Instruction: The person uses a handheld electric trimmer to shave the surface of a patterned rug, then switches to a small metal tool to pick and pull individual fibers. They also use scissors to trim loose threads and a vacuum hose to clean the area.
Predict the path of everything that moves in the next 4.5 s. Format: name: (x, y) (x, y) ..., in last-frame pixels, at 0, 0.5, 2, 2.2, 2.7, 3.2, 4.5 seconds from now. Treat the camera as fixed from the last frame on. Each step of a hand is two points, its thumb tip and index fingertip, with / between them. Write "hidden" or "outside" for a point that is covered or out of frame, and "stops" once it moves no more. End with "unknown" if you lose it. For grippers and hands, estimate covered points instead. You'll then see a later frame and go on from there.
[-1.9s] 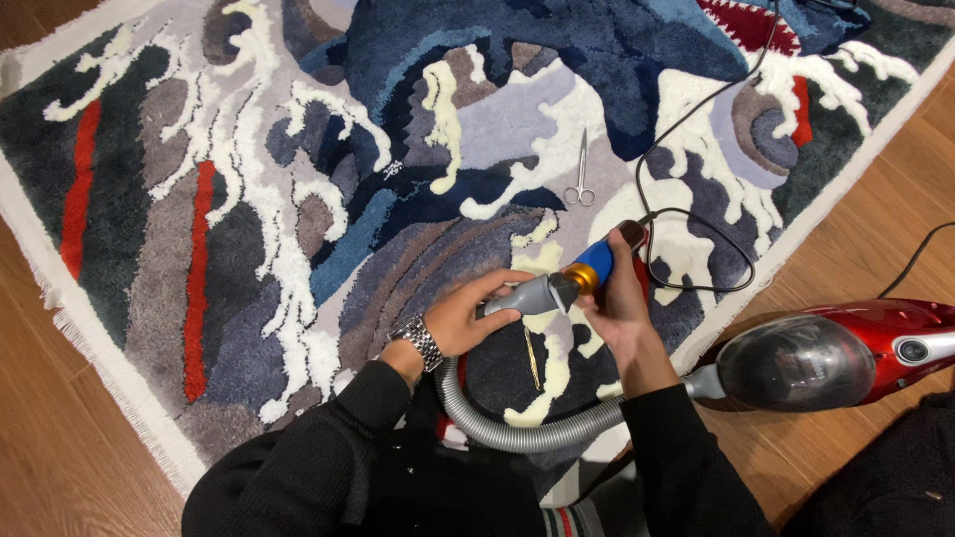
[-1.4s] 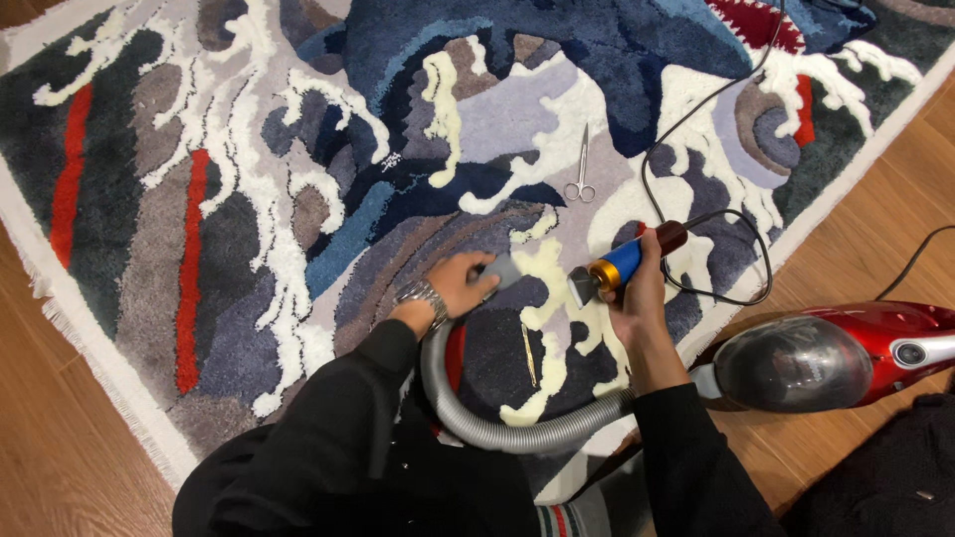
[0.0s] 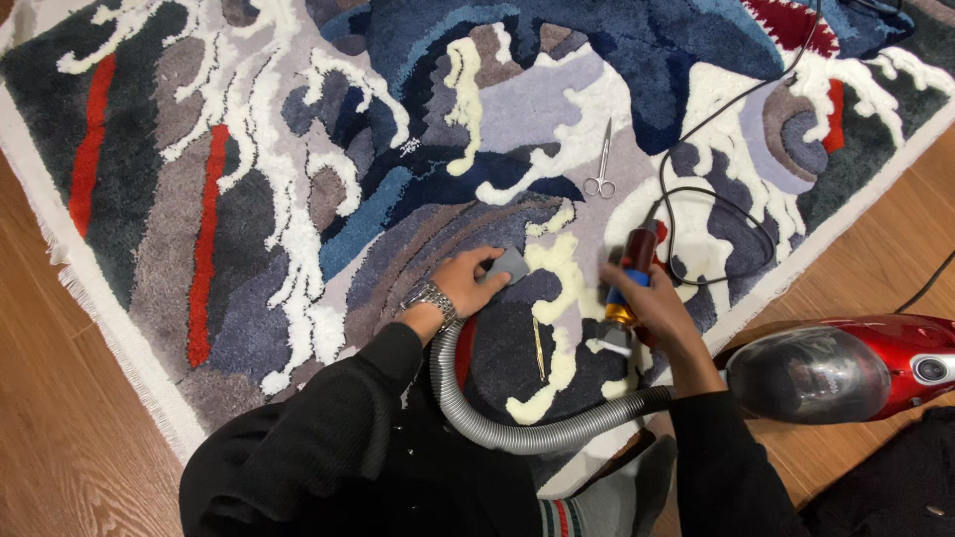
blue and maroon electric trimmer: (633, 283) (651, 304) (658, 302) stops
gray ribbed vacuum hose with nozzle: (466, 421) (448, 434) (452, 424) stops
small gold metal tweezers: (539, 348) (539, 348) (573, 266) (573, 265) (576, 265) (570, 267) (549, 269)
left hand: (508, 275)/(500, 252) (479, 300)/(469, 279) (528, 262)/(512, 270) (533, 267)/(513, 268) (530, 269)/(513, 266) (524, 260)/(505, 254) (522, 258)/(511, 255)
right hand: (591, 265)/(617, 275) (635, 284)/(668, 288) (560, 265)/(565, 261) (559, 263)/(562, 261) (561, 263)/(564, 260) (557, 267)/(561, 264) (538, 271)/(534, 267)

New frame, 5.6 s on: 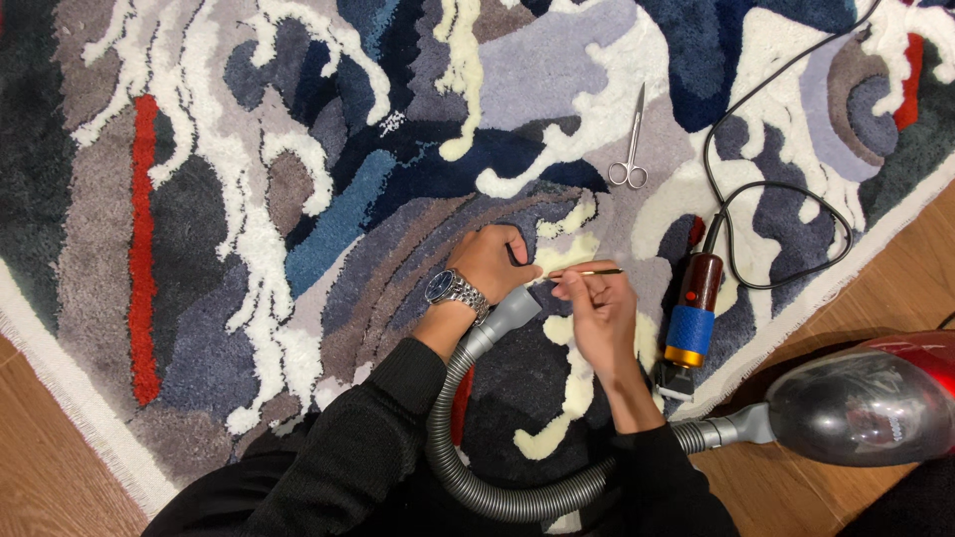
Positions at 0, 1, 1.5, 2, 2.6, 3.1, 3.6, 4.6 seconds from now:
small gold metal tweezers: (586, 273) (577, 282) (594, 274) (572, 278) (566, 285) (570, 283) (592, 270) (571, 280)
right hand: (570, 273)/(570, 273) (563, 278)/(563, 277) (574, 270)/(571, 270) (560, 277)/(555, 277) (552, 283)/(548, 283) (558, 283)/(557, 280) (576, 265)/(575, 267) (560, 279)/(557, 278)

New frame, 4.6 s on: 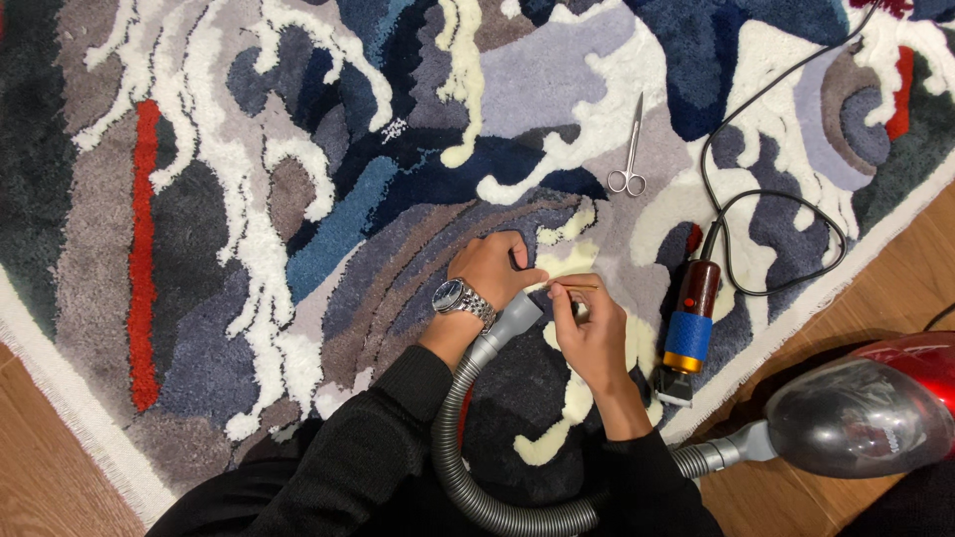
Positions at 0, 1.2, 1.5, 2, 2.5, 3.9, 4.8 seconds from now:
gray ribbed vacuum hose with nozzle: (457, 482) (457, 482) (457, 482) (457, 482) (457, 482) (454, 478) (457, 454)
small gold metal tweezers: (570, 286) (582, 282) (572, 284) (577, 286) (599, 279) (599, 283) (614, 283)
left hand: (546, 279)/(520, 271) (545, 280)/(519, 271) (545, 281)/(518, 272) (545, 280)/(518, 271) (546, 279)/(519, 270) (529, 342)/(494, 314) (527, 317)/(518, 286)
right hand: (559, 286)/(557, 284) (571, 282)/(569, 279) (562, 284)/(559, 284) (566, 285)/(565, 285) (582, 271)/(582, 273) (583, 277)/(584, 275) (598, 279)/(601, 274)

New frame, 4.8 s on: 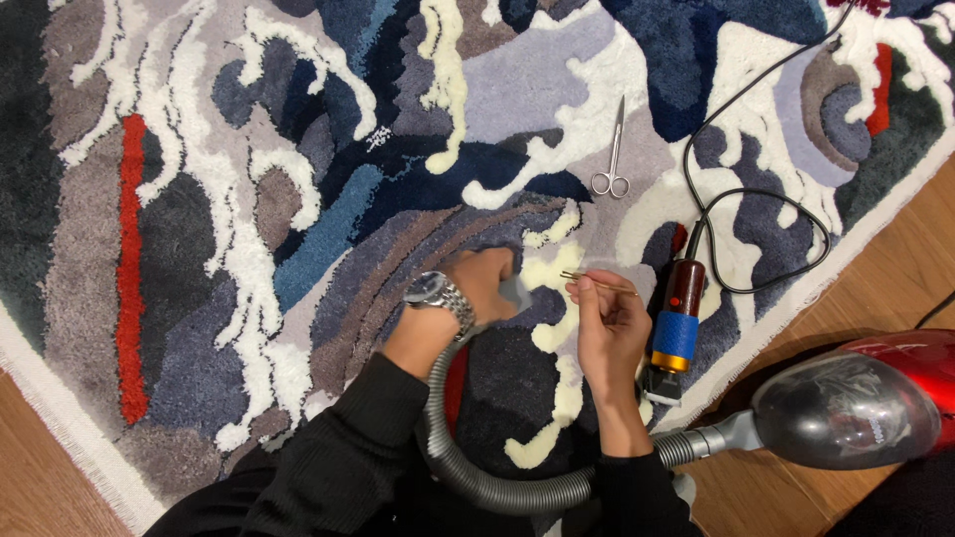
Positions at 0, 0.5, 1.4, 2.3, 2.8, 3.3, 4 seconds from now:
small gold metal tweezers: (600, 283) (582, 287) hidden (576, 294) (562, 294) (561, 294) (568, 290)
left hand: (517, 319)/(508, 289) (508, 311)/(499, 284) (502, 310)/(485, 250) (504, 288)/(481, 263) (502, 299)/(486, 235) (511, 304)/(472, 252) (501, 313)/(477, 256)
right hand: (584, 280)/(587, 275) (570, 284)/(569, 279) (547, 293)/(546, 287) (562, 293)/(561, 287) (551, 294)/(546, 290) (549, 294)/(546, 289) (561, 288)/(559, 287)

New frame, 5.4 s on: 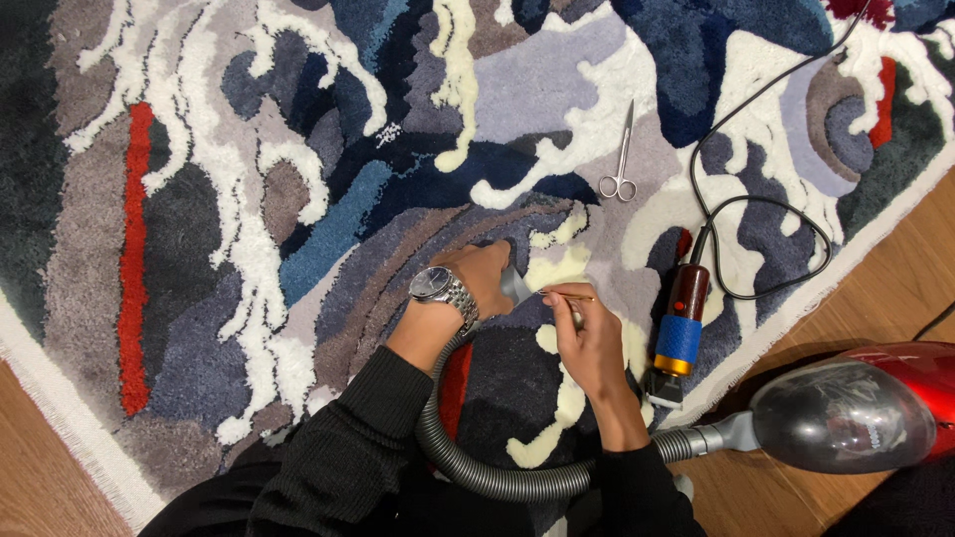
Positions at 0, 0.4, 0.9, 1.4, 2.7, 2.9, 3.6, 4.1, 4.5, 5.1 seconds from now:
small gold metal tweezers: (567, 297) (567, 292) (584, 282) (593, 285) (535, 352) stops
small silver scissors: (622, 160) (622, 160) (622, 160) (622, 160) (624, 153) (622, 157) (590, 340) (578, 343) stops
left hand: (517, 307)/(494, 268) (504, 313)/(505, 268) (531, 288)/(533, 285) (529, 289)/(525, 299) (536, 278)/(531, 286) (534, 279)/(530, 284) (520, 274)/(522, 289) (524, 277)/(527, 289) stops
right hand: (555, 296)/(550, 292) (559, 287)/(550, 290) (575, 280)/(575, 278) (585, 279)/(584, 278) (620, 179)/(628, 185) (608, 187)/(630, 177) (603, 357)/(590, 378) (587, 355)/(582, 377) stops

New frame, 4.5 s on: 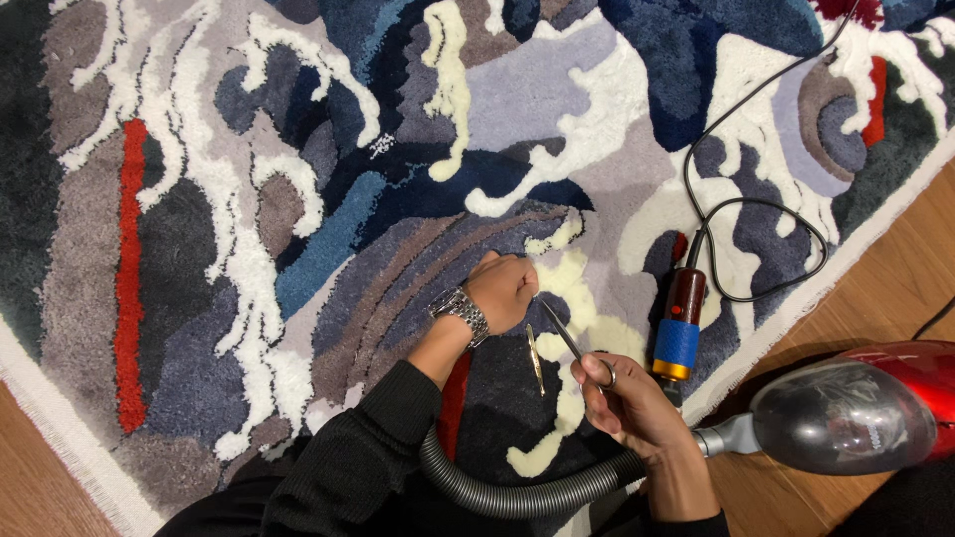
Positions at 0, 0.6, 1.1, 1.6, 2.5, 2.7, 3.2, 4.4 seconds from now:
gray ribbed vacuum hose with nozzle: (446, 477) (446, 477) (446, 477) (446, 477) (446, 477) (446, 477) (446, 477) (468, 528)
small silver scissors: (575, 349) (577, 350) (579, 349) (580, 349) (574, 347) (575, 347) (596, 350) (614, 285)
left hand: (523, 282)/(526, 296) (527, 281)/(526, 297) (527, 281)/(525, 297) (531, 282)/(528, 296) (532, 283)/(527, 298) (528, 282)/(526, 299) (517, 284)/(514, 296) (494, 335)/(488, 320)
right hand: (583, 361)/(582, 382) (589, 359)/(581, 378) (592, 353)/(580, 376) (593, 356)/(582, 383) (585, 356)/(580, 380) (583, 358)/(579, 380) (609, 359)/(590, 389) (596, 320)/(608, 307)

